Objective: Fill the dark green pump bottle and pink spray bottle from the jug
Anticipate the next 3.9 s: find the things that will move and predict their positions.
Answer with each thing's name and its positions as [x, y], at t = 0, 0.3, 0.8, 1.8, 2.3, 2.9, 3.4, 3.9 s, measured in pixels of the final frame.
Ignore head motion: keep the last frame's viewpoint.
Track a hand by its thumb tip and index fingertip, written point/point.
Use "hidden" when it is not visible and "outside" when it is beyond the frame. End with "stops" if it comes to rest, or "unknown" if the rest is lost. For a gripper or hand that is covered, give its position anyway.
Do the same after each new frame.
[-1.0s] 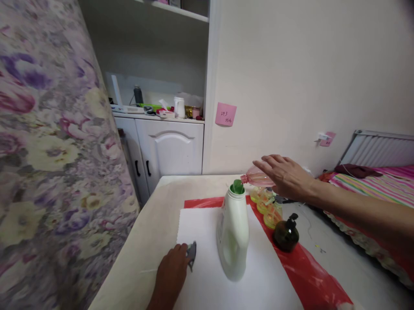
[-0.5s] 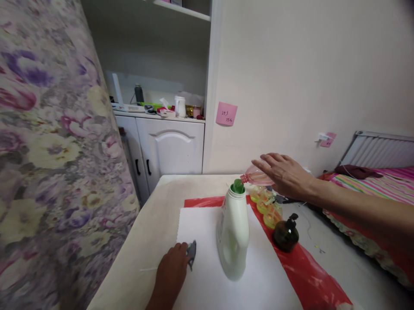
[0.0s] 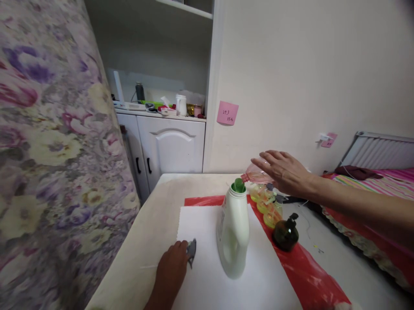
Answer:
pink translucent spray bottle: [260, 175] [258, 174] [255, 174] [254, 179] [257, 180] [287, 277] outside outside
grey and green trigger spray head: [191, 251] [191, 251] [191, 250] [193, 251] [192, 250] [192, 251] [191, 241] [232, 279]
left hand: [184, 255]/[188, 248] [185, 255]/[188, 250] [184, 255]/[188, 250] [186, 255]/[189, 250] [186, 254]/[189, 250] [183, 264]/[189, 254] [190, 253]/[189, 242] [248, 305]/[229, 274]
right hand: [275, 174]/[253, 162] [274, 172]/[251, 162] [269, 170]/[247, 164] [263, 181]/[240, 173] [271, 181]/[248, 173] [297, 300]/[280, 243] outside/[279, 283] outside/[283, 307]

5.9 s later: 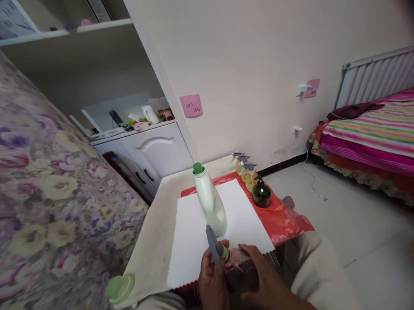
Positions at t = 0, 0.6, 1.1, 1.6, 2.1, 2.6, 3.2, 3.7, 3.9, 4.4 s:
pink translucent spray bottle: [241, 270] [238, 280] [232, 287] [232, 284] [236, 282] [237, 280] [240, 278] stops
grey and green trigger spray head: [215, 245] [212, 244] [208, 244] [209, 242] stops
left hand: [222, 254]/[220, 245] [215, 255]/[217, 245] [211, 254]/[212, 244] [211, 253]/[214, 244] [211, 252]/[214, 243] [211, 253]/[215, 242] [212, 254]/[214, 242] [209, 254]/[210, 243] [212, 256]/[214, 245] [211, 255]/[213, 244]
right hand: [249, 300]/[239, 248] outside/[235, 258] [249, 301]/[228, 270] [251, 293]/[230, 263] [251, 265]/[233, 271] [251, 269]/[231, 259] [248, 256]/[231, 268] [248, 258]/[230, 266] [248, 257]/[232, 270] [247, 257]/[232, 274]

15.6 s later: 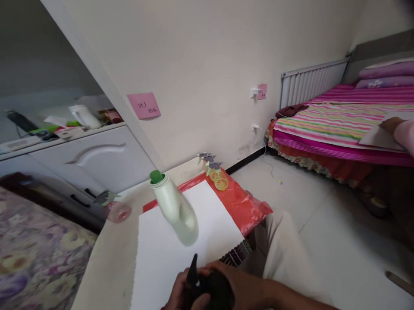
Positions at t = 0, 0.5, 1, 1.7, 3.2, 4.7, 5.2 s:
dark green round bottle: [217, 290] [217, 301] [217, 309] [220, 298] [221, 298] [221, 282] [221, 282]
black pump head with tube: hidden [194, 281] [195, 291] [201, 285] [181, 277] [154, 294] [151, 293]
right hand: outside/[202, 275] outside/[202, 275] outside/[200, 282] outside/[200, 281] outside/[210, 267] outside/[213, 255] [227, 309]/[211, 255]

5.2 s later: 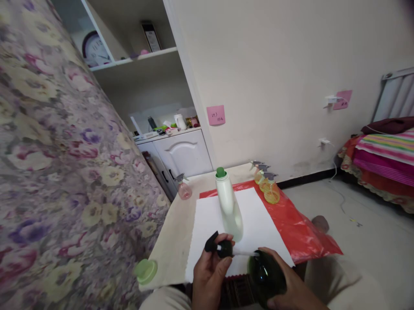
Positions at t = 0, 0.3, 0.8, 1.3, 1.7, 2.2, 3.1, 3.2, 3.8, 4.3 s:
dark green round bottle: [267, 278] [268, 265] [260, 200] [237, 170] [235, 169] [233, 167] [231, 165] stops
black pump head with tube: [220, 247] [191, 234] [194, 216] [199, 220] stops
left hand: [228, 255]/[222, 237] [197, 238]/[192, 224] [196, 218]/[195, 212] [199, 222]/[199, 217] [199, 223]/[199, 218] stops
right hand: [271, 305]/[258, 250] [272, 290]/[262, 243] [261, 212]/[258, 186] [241, 180]/[235, 160] [240, 179]/[232, 160] [239, 177]/[230, 159] [239, 173]/[227, 157] stops

